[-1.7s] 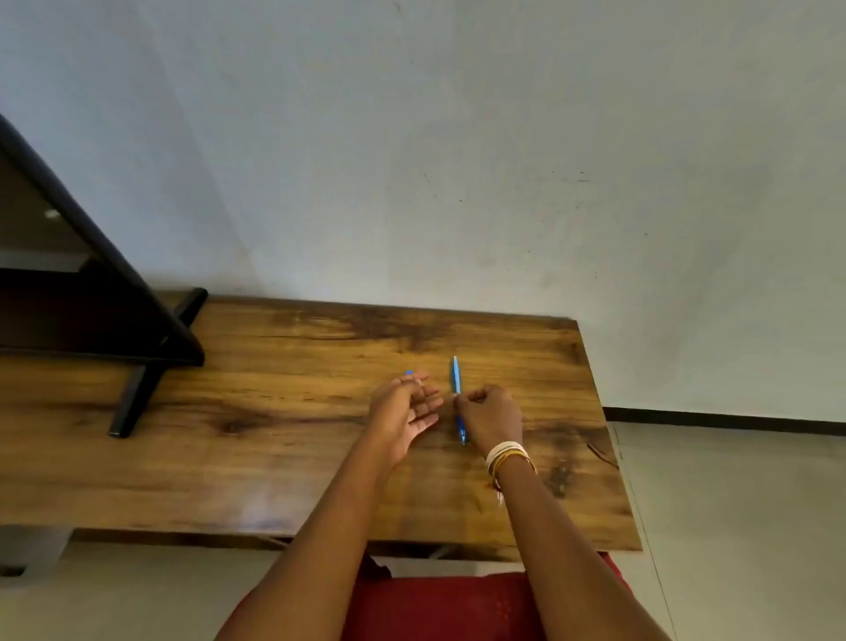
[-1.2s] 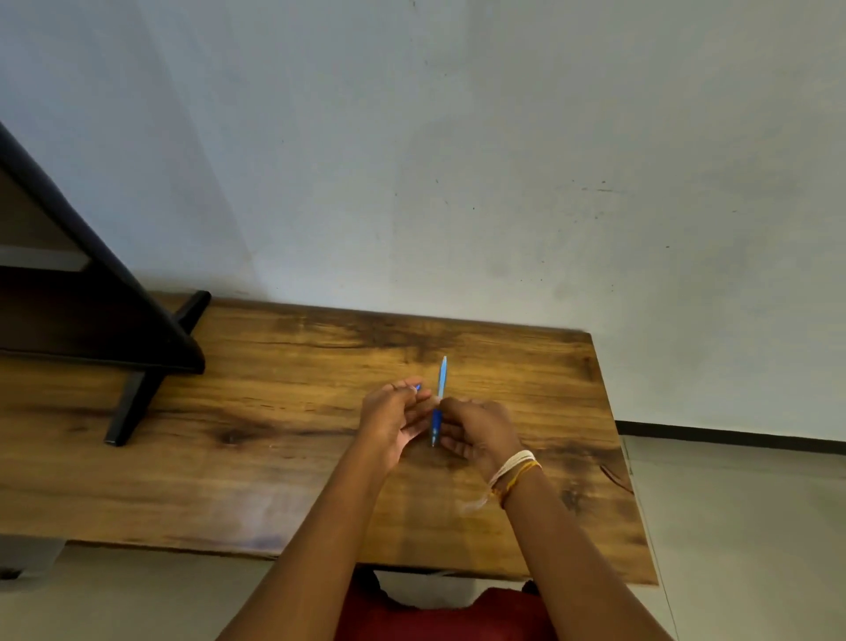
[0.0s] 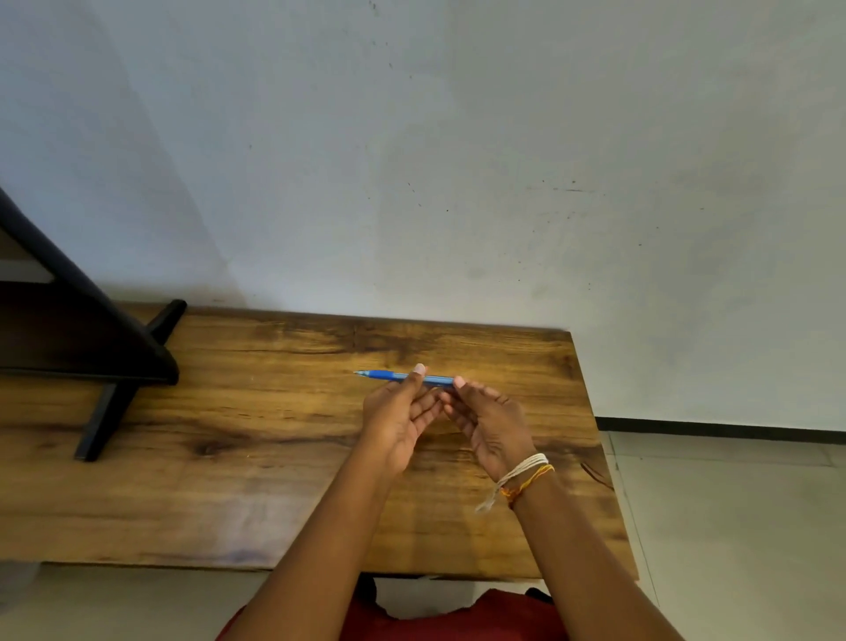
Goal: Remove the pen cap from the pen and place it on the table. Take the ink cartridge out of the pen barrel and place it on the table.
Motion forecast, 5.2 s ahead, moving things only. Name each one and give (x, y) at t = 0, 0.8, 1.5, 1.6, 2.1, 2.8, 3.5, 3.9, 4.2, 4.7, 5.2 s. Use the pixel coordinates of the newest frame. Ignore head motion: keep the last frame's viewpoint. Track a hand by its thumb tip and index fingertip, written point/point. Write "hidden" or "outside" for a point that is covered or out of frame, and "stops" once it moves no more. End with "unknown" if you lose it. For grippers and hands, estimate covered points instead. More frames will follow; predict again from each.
blue mechanical pen: (410, 378) (393, 382) (362, 388) (348, 393) (385, 383) (427, 377) stops
translucent purple refill tube: (380, 407) (380, 407) (380, 407) (380, 407) (380, 407) (385, 405) (373, 403) (373, 400) (376, 402) (377, 401) (361, 399)
left hand: (424, 369)/(431, 371) (406, 375)/(411, 377) (376, 382)/(375, 386) (363, 386)/(361, 392) (370, 388)/(368, 389) (398, 412)/(391, 411) (393, 389)/(389, 386) (392, 387)/(397, 390) (391, 390)/(397, 393) (393, 392)/(398, 394) (381, 389)/(387, 394)
right hand: (455, 382)/(450, 382) (486, 405)/(482, 403) (446, 406)/(442, 391) (430, 411)/(427, 397) (409, 401)/(408, 392) (448, 386)/(451, 379) (411, 395)/(411, 392) (413, 392)/(413, 387) (415, 394)/(417, 389) (414, 395)/(420, 392) (417, 413)/(426, 411)

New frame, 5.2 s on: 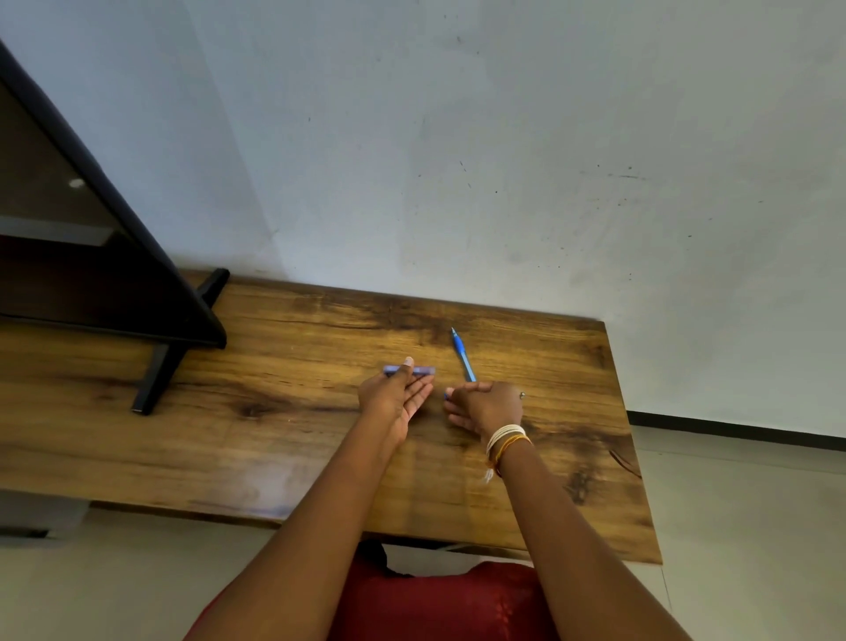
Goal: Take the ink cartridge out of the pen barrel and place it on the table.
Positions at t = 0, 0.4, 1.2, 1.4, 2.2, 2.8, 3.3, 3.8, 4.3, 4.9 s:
left hand: (416, 365)/(421, 371) (411, 362)/(417, 367) (418, 353)/(421, 356) (418, 353)/(419, 354) (411, 359)/(415, 364) (410, 361)/(414, 367) (404, 360)/(410, 367) (417, 368)/(412, 376) (420, 386)/(418, 389) (417, 376)/(413, 389)
right hand: (449, 390)/(459, 388) (450, 380)/(451, 386) (439, 379)/(433, 371) (438, 379)/(434, 371) (437, 371)/(435, 368) (446, 356)/(446, 363) (462, 348)/(461, 356) (450, 361)/(441, 364) (446, 365)/(437, 371) (466, 362)/(464, 368)

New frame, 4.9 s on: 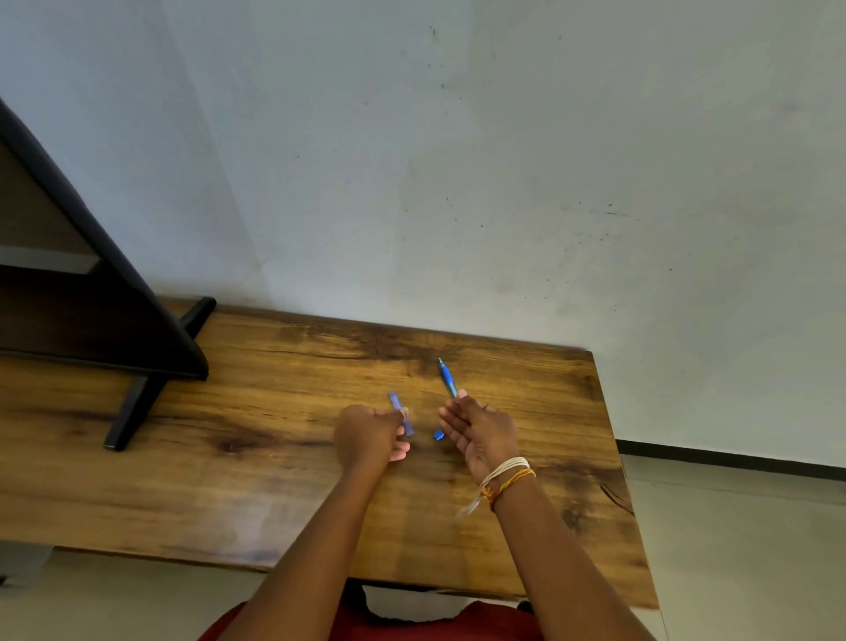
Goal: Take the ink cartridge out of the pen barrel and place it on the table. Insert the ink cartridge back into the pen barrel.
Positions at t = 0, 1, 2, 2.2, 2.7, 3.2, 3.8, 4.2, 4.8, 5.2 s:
blue mechanical pen: (451, 385) (463, 395) (442, 363) (429, 363) (422, 360) (426, 365) (439, 372) stops
translucent purple refill tube: (402, 414) (439, 408) stops
left hand: (405, 408)/(400, 423) (468, 388)/(450, 398) (441, 358)/(451, 366) (431, 357)/(442, 365) (427, 354)/(437, 364) (433, 359)/(441, 368) (447, 370)/(450, 375) stops
right hand: (454, 394)/(453, 400) (518, 393)/(516, 401) (516, 369)/(513, 375) (498, 362)/(496, 369) (473, 364)/(475, 362) (464, 368)/(464, 366) (459, 372)/(461, 367) (502, 372)/(503, 369) (513, 420)/(512, 414) (484, 405)/(486, 394)

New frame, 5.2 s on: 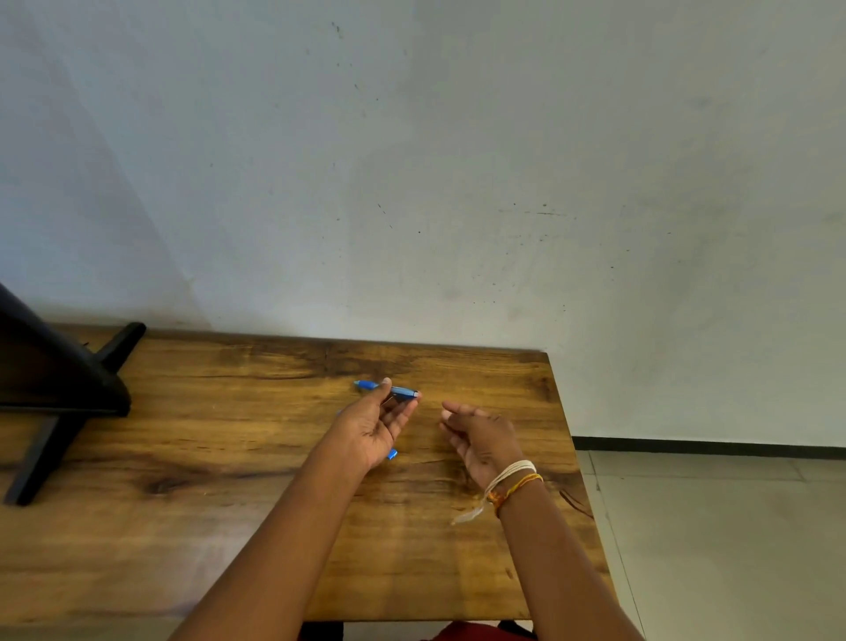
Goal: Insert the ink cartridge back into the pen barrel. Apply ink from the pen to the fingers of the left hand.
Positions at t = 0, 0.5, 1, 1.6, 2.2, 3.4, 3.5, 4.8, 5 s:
blue mechanical pen: (387, 389) (385, 387) (383, 380) (382, 378) (388, 378) (419, 387) (446, 384) (521, 512) (519, 487)
tiny clear pen end cap: hidden hidden hidden hidden (427, 386) (471, 386) (498, 390) (580, 494) (576, 468)
left hand: (399, 381)/(405, 391) (396, 382)/(403, 390) (396, 374)/(399, 382) (394, 372)/(397, 379) (399, 374)/(400, 379) (416, 390)/(415, 388) (402, 390)/(406, 392) (418, 501)/(439, 513) (425, 488)/(448, 498)
right hand: (440, 419)/(441, 407) (435, 417)/(429, 406) (430, 394)/(430, 393) (430, 396)/(433, 388) (428, 396)/(430, 384) (454, 377)/(439, 377) (483, 375)/(470, 378) (579, 474)/(569, 512) (577, 454)/(565, 487)

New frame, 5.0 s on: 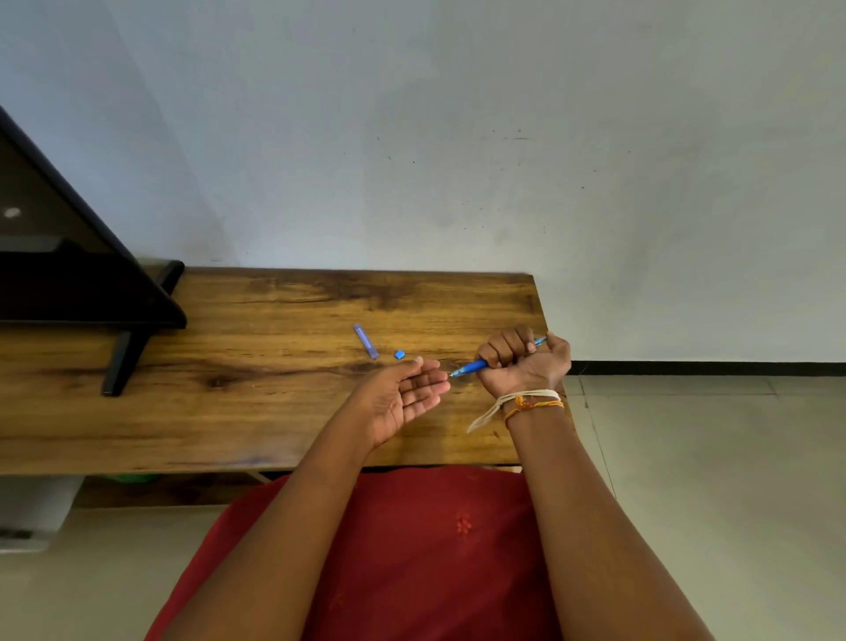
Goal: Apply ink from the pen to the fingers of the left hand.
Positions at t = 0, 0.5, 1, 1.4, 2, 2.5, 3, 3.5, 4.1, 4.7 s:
blue mechanical pen: (497, 359) (501, 340) (503, 334) (495, 334) (488, 331) (484, 331) (482, 327) stops
tiny clear pen end cap: (541, 341) (544, 319) (547, 310) (538, 309) (531, 307) (527, 307) (525, 298) stops
left hand: (424, 361)/(442, 369) (436, 346)/(454, 362) (437, 349)/(457, 367) (428, 344)/(453, 363) (418, 341)/(445, 362) stops
right hand: (544, 334)/(530, 352) (544, 310)/(530, 333) (546, 301)/(532, 325) (538, 302)/(523, 324) (530, 299)/(517, 322) (527, 299)/(513, 321) (522, 291)/(510, 315) stops

